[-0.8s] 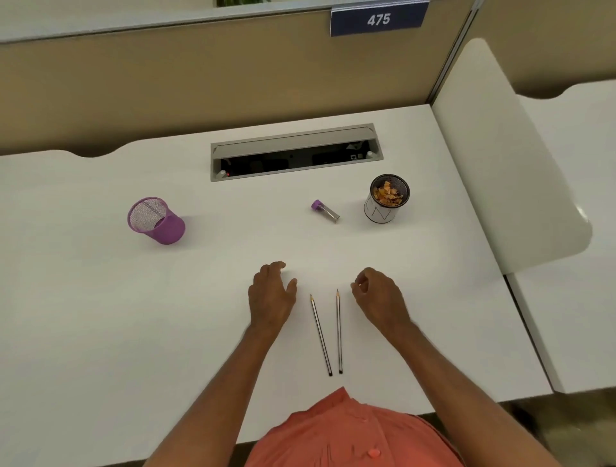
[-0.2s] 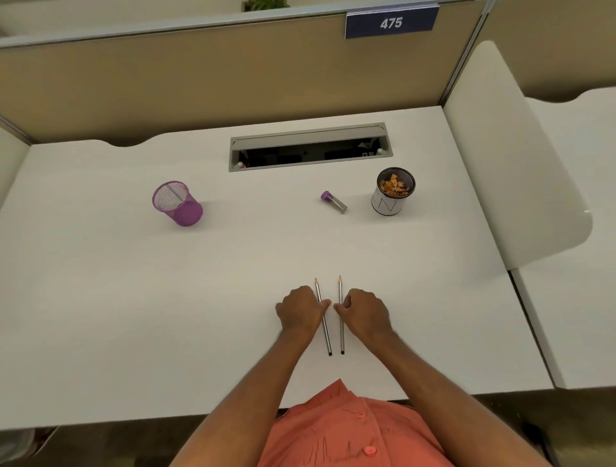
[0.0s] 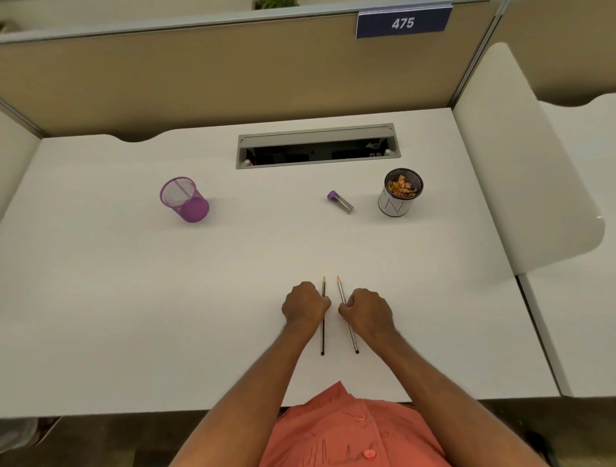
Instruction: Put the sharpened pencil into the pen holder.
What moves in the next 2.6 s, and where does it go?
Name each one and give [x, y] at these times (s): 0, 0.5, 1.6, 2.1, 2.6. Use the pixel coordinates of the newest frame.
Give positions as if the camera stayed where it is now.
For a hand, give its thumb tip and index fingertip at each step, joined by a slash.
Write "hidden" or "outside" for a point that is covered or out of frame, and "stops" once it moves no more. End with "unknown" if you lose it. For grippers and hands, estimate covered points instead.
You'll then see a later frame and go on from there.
striped sharpened pencil: [323, 316] [270, 267] [168, 179] [174, 182] [168, 180]
striped sharpened pencil: [347, 315] [283, 263] [176, 173] [174, 178] [171, 179]
left hand: [325, 303]/[317, 306] [269, 256]/[267, 253] [167, 171]/[168, 170] [173, 179]/[172, 178] [165, 179]/[162, 173]
right hand: [344, 307]/[353, 314] [281, 260]/[278, 252] [177, 171]/[183, 175] [182, 177]/[185, 178] [194, 172]/[200, 177]

